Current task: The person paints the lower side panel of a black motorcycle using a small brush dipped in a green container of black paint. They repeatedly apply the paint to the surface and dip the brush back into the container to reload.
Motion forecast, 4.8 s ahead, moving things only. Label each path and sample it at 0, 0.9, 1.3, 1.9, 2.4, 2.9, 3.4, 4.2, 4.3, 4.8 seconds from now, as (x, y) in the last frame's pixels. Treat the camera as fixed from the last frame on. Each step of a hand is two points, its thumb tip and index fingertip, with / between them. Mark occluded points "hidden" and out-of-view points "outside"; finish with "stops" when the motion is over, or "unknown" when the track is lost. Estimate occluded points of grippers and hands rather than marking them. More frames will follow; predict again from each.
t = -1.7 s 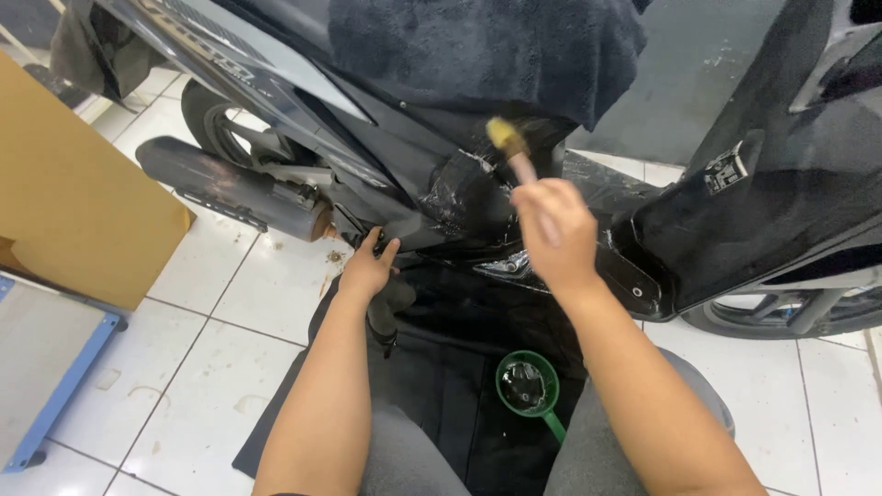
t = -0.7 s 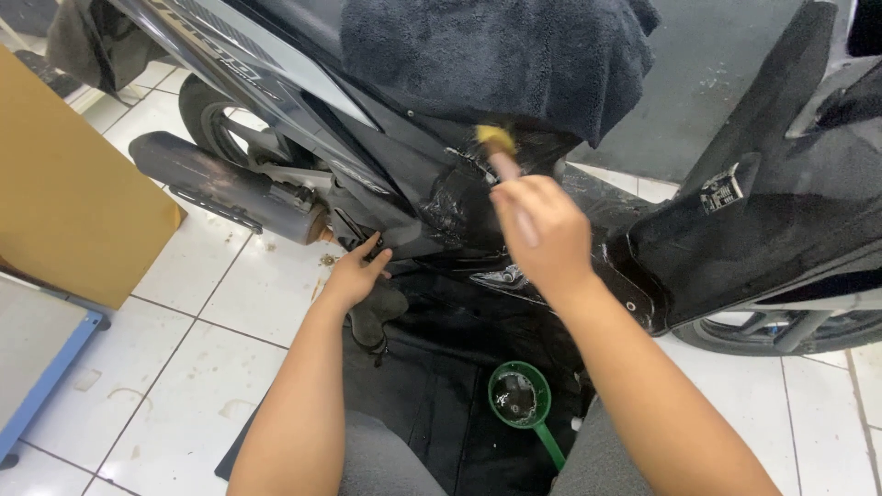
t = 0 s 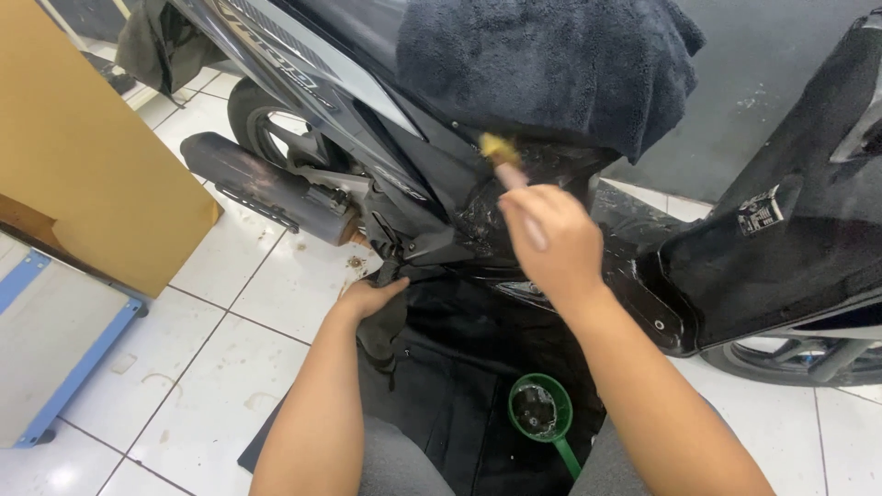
small paintbrush with yellow bristles: (514, 183) (472, 175) (488, 189) (461, 179) (448, 173) (448, 146) (457, 141) (458, 131) (462, 136) (467, 153)
dark gray rag: (382, 328) (387, 329) (390, 332) stops
right hand: (504, 204)/(504, 199) (472, 198)/(469, 194) (484, 208)/(481, 206) (453, 203)/(451, 198) (439, 197)/(438, 194) (447, 161)/(441, 159) (452, 140)/(455, 144) (448, 124)/(452, 134) (456, 130)/(455, 142) (459, 151)/(457, 162)

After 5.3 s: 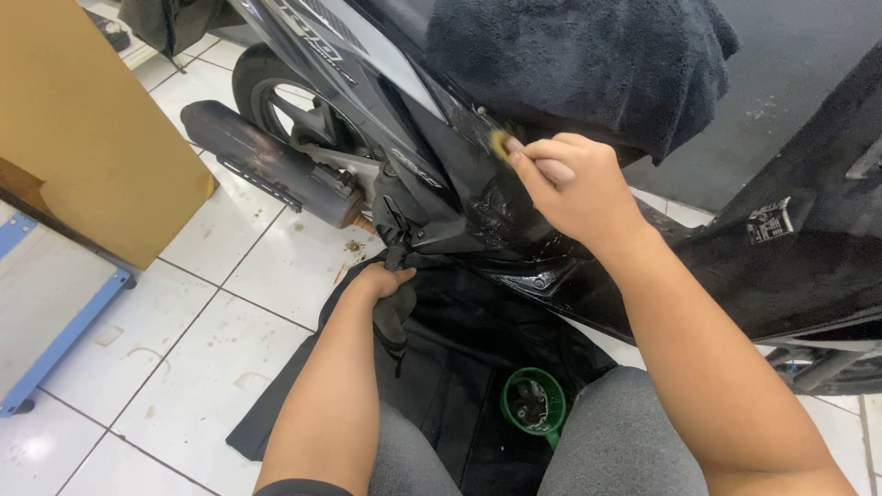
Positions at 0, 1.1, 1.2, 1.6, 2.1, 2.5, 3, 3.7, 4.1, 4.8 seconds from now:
small paintbrush with yellow bristles: (526, 157) (538, 196) (530, 210) (508, 214) (471, 196) (460, 183) (459, 168) (433, 145) (422, 137) (465, 176)
right hand: (522, 155)/(522, 161) (533, 205)/(533, 205) (524, 215)/(522, 216) (503, 217)/(502, 219) (462, 210)/(462, 209) (453, 199)/(452, 198) (454, 190)/(451, 186) (421, 172)/(423, 166) (413, 161)/(412, 157) (457, 196)/(456, 194)

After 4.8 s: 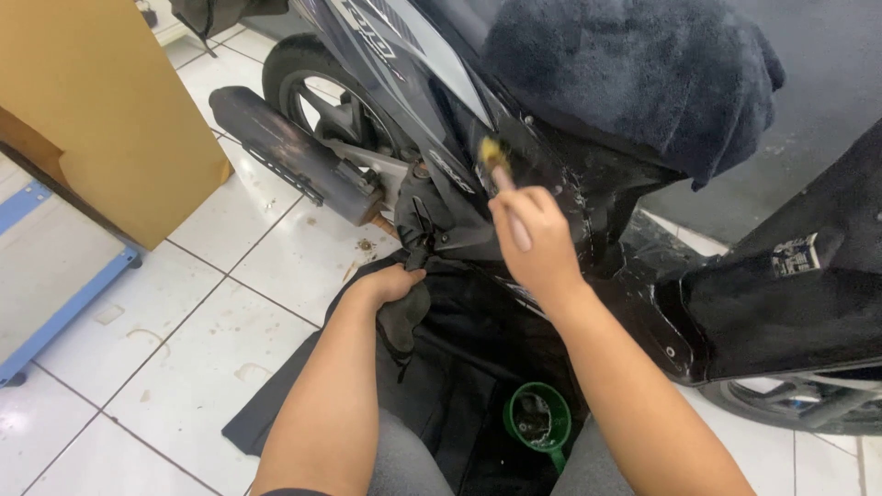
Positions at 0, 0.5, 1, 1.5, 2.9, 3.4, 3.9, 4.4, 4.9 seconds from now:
small paintbrush with yellow bristles: (504, 186) (524, 198) (520, 236) (537, 253) (560, 242) (578, 238) (595, 245) (614, 246) (603, 242)
dark gray rag: (401, 318) (400, 319) (398, 319) (390, 317) (380, 322) (382, 320) (385, 321) (385, 319) (413, 316)
folding motorcycle footpeg: (415, 258) (415, 258) (413, 257) (406, 257) (401, 262) (402, 259) (402, 258) (389, 256) (402, 258)
left hand: (427, 266)/(400, 268) (427, 268)/(400, 269) (431, 270)/(402, 270) (418, 269)/(389, 266) (417, 275)/(383, 264) (420, 274)/(386, 265) (431, 279)/(393, 270) (393, 282)/(376, 277) (412, 280)/(397, 280)
right hand: (494, 205)/(493, 203) (516, 217)/(515, 213) (517, 255)/(513, 252) (532, 269)/(530, 263) (555, 262)/(551, 254) (572, 259)/(573, 253) (590, 261)/(587, 258) (604, 257)/(602, 252) (596, 260)/(592, 254)

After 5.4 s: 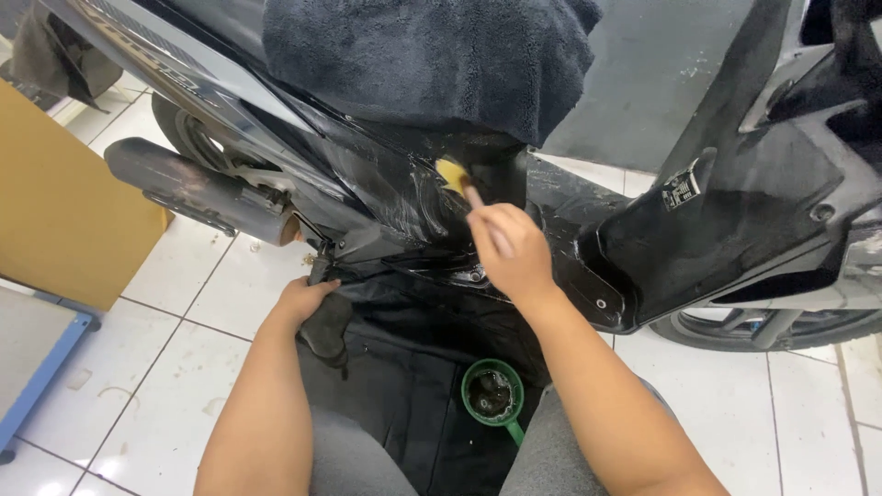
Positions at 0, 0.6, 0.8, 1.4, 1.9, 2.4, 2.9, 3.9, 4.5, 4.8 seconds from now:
small paintbrush with yellow bristles: (475, 203) (467, 219) (474, 208) (470, 224) (463, 183) (508, 179) (499, 210) (502, 233) (506, 215) (507, 231)
left hand: (343, 283)/(321, 283) (325, 289)/(311, 294) (324, 292)/(310, 297) (325, 293)/(319, 295) (328, 294)/(328, 302) (327, 293)/(332, 301) (325, 290)/(329, 299) (326, 289)/(324, 295) stops
right hand: (472, 218)/(469, 217) (469, 234)/(465, 233) (474, 227)/(470, 226) (463, 238)/(463, 235) (455, 204)/(454, 200) (496, 196)/(494, 195) (491, 230)/(488, 228) (495, 247)/(493, 240) (502, 234)/(495, 228) (500, 240)/(498, 237)

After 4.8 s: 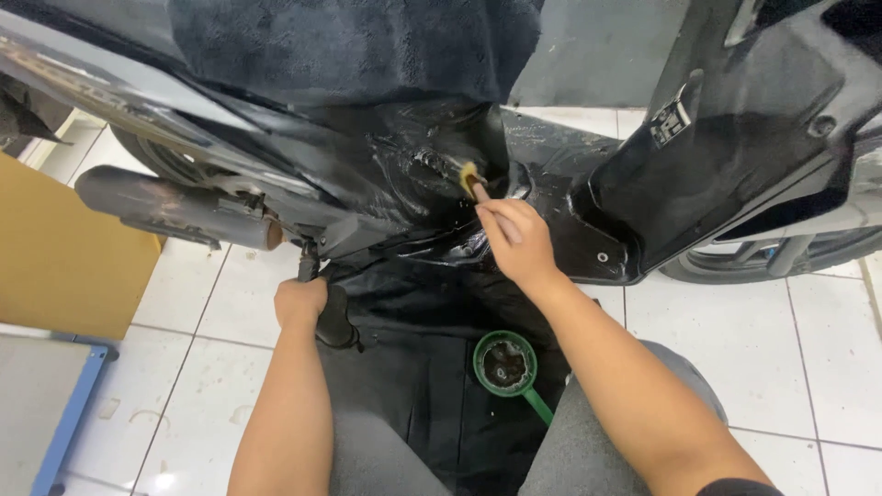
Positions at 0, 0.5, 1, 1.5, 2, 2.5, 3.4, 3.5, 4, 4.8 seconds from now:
small paintbrush with yellow bristles: (485, 201) (495, 171) (526, 153) (526, 170) (528, 188) (527, 161) (539, 143) (535, 142) (537, 164) (525, 199)
dark gray rag: (335, 318) (333, 319) (331, 325) (321, 335) stops
left hand: (315, 288)/(312, 295) (311, 289)/(311, 294) (313, 286)/(305, 293) (308, 294)/(296, 298) stops
right hand: (480, 212)/(477, 209) (489, 185)/(486, 178) (532, 152)/(522, 153) (533, 165)/(526, 168) (529, 182)/(525, 185) (529, 159)/(520, 164) (554, 138)/(544, 141) (556, 137)/(545, 144) (552, 157)/(541, 162) (533, 190)/(525, 196)

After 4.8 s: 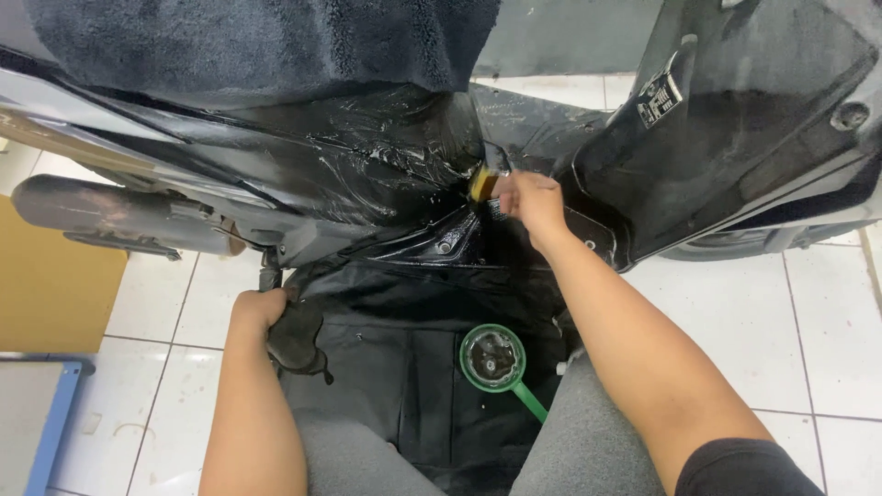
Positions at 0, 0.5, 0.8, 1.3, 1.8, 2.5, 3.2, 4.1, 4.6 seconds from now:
small paintbrush with yellow bristles: (503, 186) (527, 164) (507, 172) (505, 178) (521, 170) (515, 168) (505, 186) (488, 199) (471, 210)
left hand: (280, 301)/(271, 305) (292, 300)/(273, 306) (294, 300)/(272, 308) (298, 297)/(272, 304) (299, 298)/(273, 304) (298, 300)/(269, 305) (295, 304)/(273, 305) (288, 298)/(275, 297) (285, 296)/(274, 296)
right hand: (511, 176)/(503, 183) (544, 151)/(527, 160) (515, 158)/(509, 166) (501, 166)/(497, 172) (526, 163)/(519, 171) (512, 166)/(513, 166) (509, 186)/(512, 182) (493, 205)/(490, 199) (479, 219)/(479, 216)

